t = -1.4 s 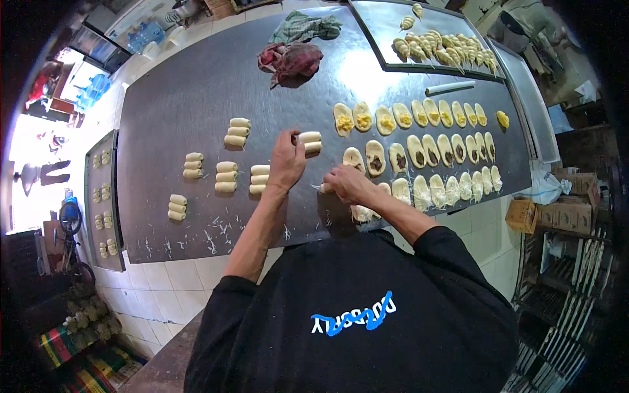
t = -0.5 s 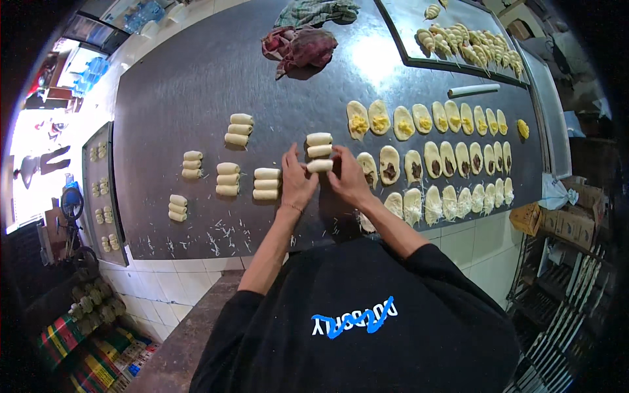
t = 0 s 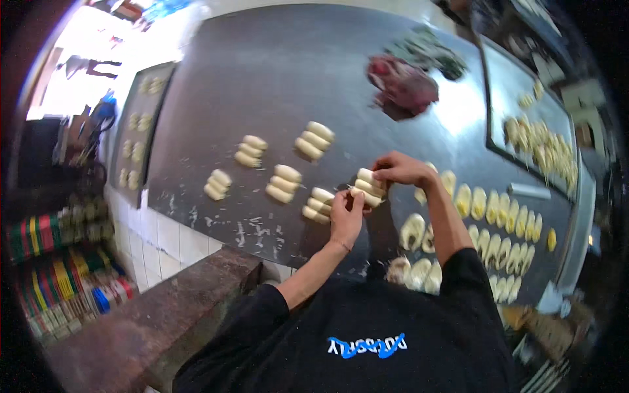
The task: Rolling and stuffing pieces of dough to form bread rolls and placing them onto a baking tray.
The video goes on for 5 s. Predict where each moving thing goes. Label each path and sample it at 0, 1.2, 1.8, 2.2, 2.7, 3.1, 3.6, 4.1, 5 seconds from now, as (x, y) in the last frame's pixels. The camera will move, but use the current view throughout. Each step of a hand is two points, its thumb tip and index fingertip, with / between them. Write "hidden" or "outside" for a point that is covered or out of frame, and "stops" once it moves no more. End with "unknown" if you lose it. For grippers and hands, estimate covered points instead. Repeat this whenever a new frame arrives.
metal baking tray for rolled dough: (141, 133) (141, 133) (141, 133) (141, 133) (135, 140) (120, 137) (124, 136) (115, 138) (115, 138)
trio of dough rolls: (368, 187) (179, 171) (141, 176) (101, 178) (99, 181) (92, 188) (89, 177) stops
trio of dough rolls: (218, 184) (218, 184) (218, 184) (218, 184) (218, 184) (218, 184) (218, 184) (125, 164) (88, 145)
trio of dough rolls: (251, 151) (251, 151) (251, 151) (251, 151) (251, 151) (251, 151) (251, 151) (251, 151) (217, 164)
trio of dough rolls: (155, 85) (155, 85) (155, 85) (155, 85) (155, 85) (127, 75) stops
trio of dough rolls: (143, 122) (143, 122) (143, 122) (143, 122) (143, 122) (121, 122) (109, 133) stops
trio of dough rolls: (138, 151) (138, 151) (138, 151) (138, 151) (138, 151) (115, 162) (101, 172) stops
trio of dough rolls: (127, 148) (127, 148) (127, 148) (127, 148) (127, 148) (107, 160) (95, 158) stops
trio of dough rolls: (133, 121) (133, 121) (133, 121) (133, 121) (133, 121) (110, 125) (101, 123) stops
left hand: (357, 192)/(356, 193) (167, 164)/(172, 156) (137, 180)/(146, 181) (99, 178)/(103, 181) (94, 184)/(95, 183) (116, 214)/(121, 214) (115, 208)/(120, 200) (107, 173)/(114, 172) (169, 180)/(185, 186)
right hand: (370, 178)/(369, 177) (177, 177)/(194, 166) (137, 169)/(143, 169) (101, 174)/(106, 170) (123, 149)/(126, 140) (115, 158)/(121, 156) (149, 160)/(160, 154) (107, 161)/(116, 158) (188, 147)/(202, 142)

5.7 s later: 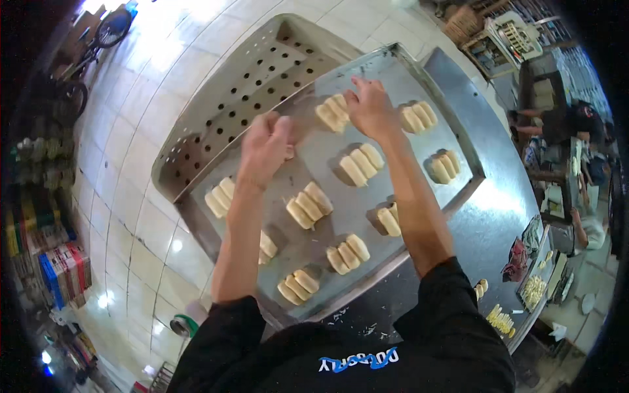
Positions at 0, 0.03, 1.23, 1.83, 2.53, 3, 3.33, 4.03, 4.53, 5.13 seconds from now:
trio of dough rolls: (339, 114) (329, 103) stops
trio of dough rolls: hidden hidden (445, 305) (406, 81) (395, 69) stops
trio of dough rolls: (391, 219) (391, 219) (391, 219) (391, 219) (391, 219) (391, 219) (391, 219) (399, 209) (405, 213) (405, 213)
left hand: (285, 118)/(282, 123) (272, 128)/(268, 134) (446, 308)/(437, 306) (402, 87)/(388, 92) (393, 87)/(374, 103) (397, 134)/(378, 142) (444, 165)/(430, 166) (381, 216)/(365, 204) (334, 240)/(317, 234) (289, 197)/(279, 196)
right hand: (346, 82)/(351, 76) (335, 92)/(340, 86) (453, 302)/(452, 296) (419, 81)/(415, 78) (424, 93)/(423, 89) (458, 137)/(458, 131) (452, 153)/(449, 148) (411, 205)/(413, 192) (353, 236)/(354, 225) (312, 194)/(312, 183)

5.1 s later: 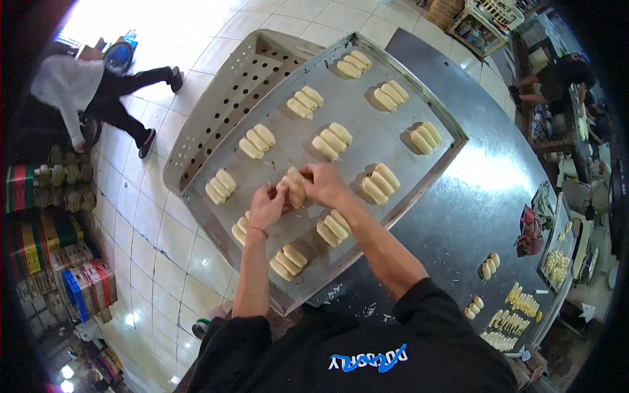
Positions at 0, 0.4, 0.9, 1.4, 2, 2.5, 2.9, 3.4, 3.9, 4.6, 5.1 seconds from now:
metal baking tray for rolled dough: (319, 167) (319, 167) (319, 167) (330, 162) outside outside outside outside outside hidden hidden
trio of dough rolls: (221, 186) (221, 186) (221, 186) (219, 185) outside outside outside hidden hidden hidden hidden
trio of dough rolls: (258, 141) (258, 141) (258, 141) (264, 133) (517, 373) outside outside hidden hidden hidden hidden
trio of dough rolls: (306, 102) (306, 102) (306, 102) (324, 94) (518, 370) outside outside hidden hidden hidden hidden
trio of dough rolls: (354, 64) (354, 64) (354, 64) (392, 63) (517, 388) outside outside hidden hidden hidden hidden
trio of dough rolls: (425, 138) (425, 138) (425, 138) (461, 151) outside outside outside outside hidden hidden hidden
trio of dough rolls: (380, 184) (380, 184) (380, 184) (399, 200) outside outside outside outside hidden hidden hidden
trio of dough rolls: (334, 227) (334, 227) (334, 227) (335, 239) outside outside outside outside hidden hidden hidden
trio of dough rolls: (293, 187) (301, 182) (301, 182) (302, 202) outside outside outside outside hidden hidden hidden
trio of dough rolls: (332, 141) (331, 143) (341, 145) (359, 139) outside outside outside outside hidden hidden hidden
left hand: (283, 185)/(277, 186) (328, 142)/(322, 145) (236, 203)/(222, 199) (210, 241)/(219, 240) outside outside/(469, 391) (499, 378)/(496, 374) (517, 383)/(513, 383) outside unknown
right hand: (299, 178)/(300, 170) (339, 134)/(343, 131) (425, 185)/(432, 189) (410, 239)/(410, 226) outside outside outside outside outside outside outside

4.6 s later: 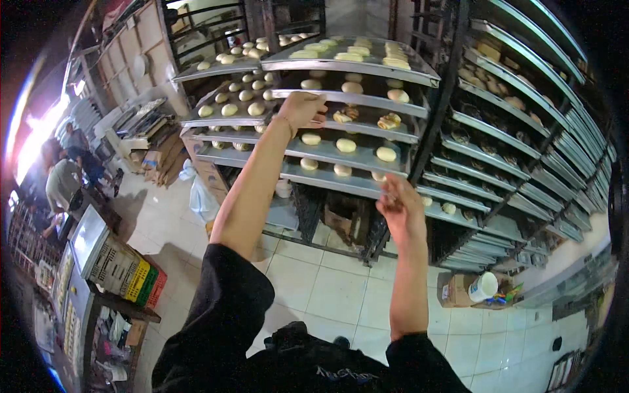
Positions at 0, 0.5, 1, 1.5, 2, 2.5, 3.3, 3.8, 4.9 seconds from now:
metal baking tray of oval buns: (228, 61) (228, 59) (191, 103) (159, 151) (176, 137) (221, 87) hidden hidden hidden
left hand: (322, 96)/(325, 103) (227, 61)/(232, 67) (141, 154)/(145, 153) (117, 246)/(118, 245) (139, 235)/(135, 233) (210, 121)/(217, 120) unknown
right hand: (406, 186)/(389, 178) (373, 231)/(370, 228) (253, 94)/(244, 99) (185, 139)/(193, 131) (239, 101)/(234, 103) (207, 187)/(204, 189) (152, 310)/(156, 312) unknown

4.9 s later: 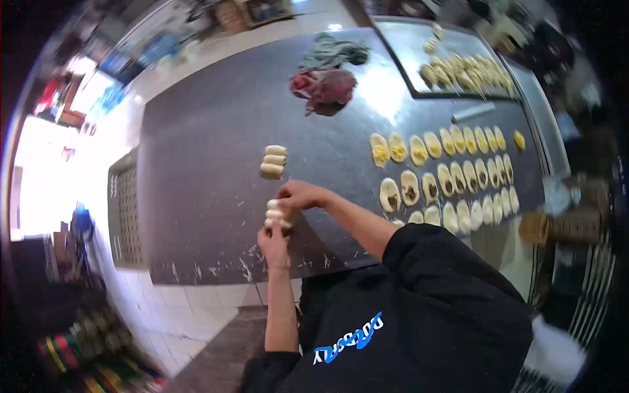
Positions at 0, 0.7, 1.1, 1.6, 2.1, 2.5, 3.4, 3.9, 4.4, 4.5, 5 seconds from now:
dough piece with yellow filling: (379, 149) (379, 149) (374, 156) (375, 146) (375, 142) (373, 145) (365, 134) (354, 163) (360, 160) (358, 152) (361, 146)
left hand: (274, 217)/(277, 221) (363, 140)/(345, 119) (365, 140)/(345, 109) (364, 169)/(361, 160) (375, 162)/(374, 159) (363, 148)/(354, 148) (337, 108)/(334, 107) (342, 172)/(335, 163) (355, 172)/(344, 150) (356, 161)/(347, 150) (376, 184)/(339, 154)
right hand: (280, 207)/(279, 203) (385, 137)/(396, 122) (372, 132)/(383, 109) (384, 151)/(384, 144) (387, 166)/(383, 160) (383, 149)/(384, 140) (369, 135)/(365, 127) (364, 168)/(355, 156) (372, 166)/(368, 146) (369, 162)/(365, 150) (389, 167)/(417, 132)

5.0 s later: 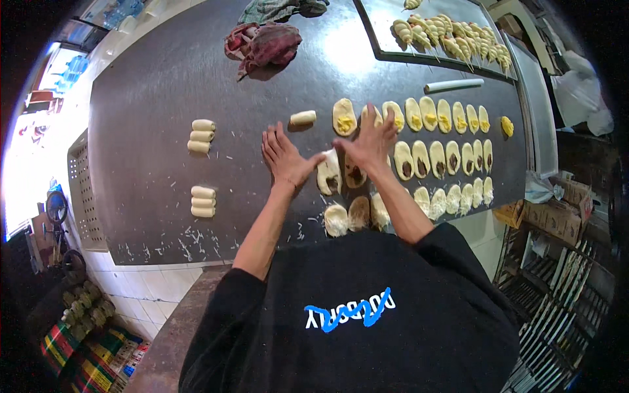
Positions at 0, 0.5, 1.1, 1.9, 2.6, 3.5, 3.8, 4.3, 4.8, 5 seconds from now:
dough piece with yellow filling: (303, 118) (303, 118) (303, 118) (303, 118) (303, 118) (304, 118) (304, 147) stops
dough piece with chocolate filling: (329, 173) (329, 171) (329, 169) (326, 157) (308, 177) (306, 131) (305, 158) stops
left hand: (322, 158)/(279, 125) (314, 186)/(310, 180) (327, 196)/(326, 192) (312, 142)/(309, 140) (303, 166)/(296, 139) (302, 137)/(292, 110) (303, 168)/(297, 137) (327, 188)/(290, 155) (332, 235)/(331, 227) (339, 240)/(336, 235)
right hand: (336, 142)/(374, 105) (341, 186)/(348, 179) (339, 195)/(342, 190) (340, 153)/(340, 143) (316, 183)/(305, 162) (316, 132)/(316, 108) (316, 166)/(312, 136) (336, 186)/(362, 148) (345, 237)/(343, 229) (347, 238)/(345, 231)

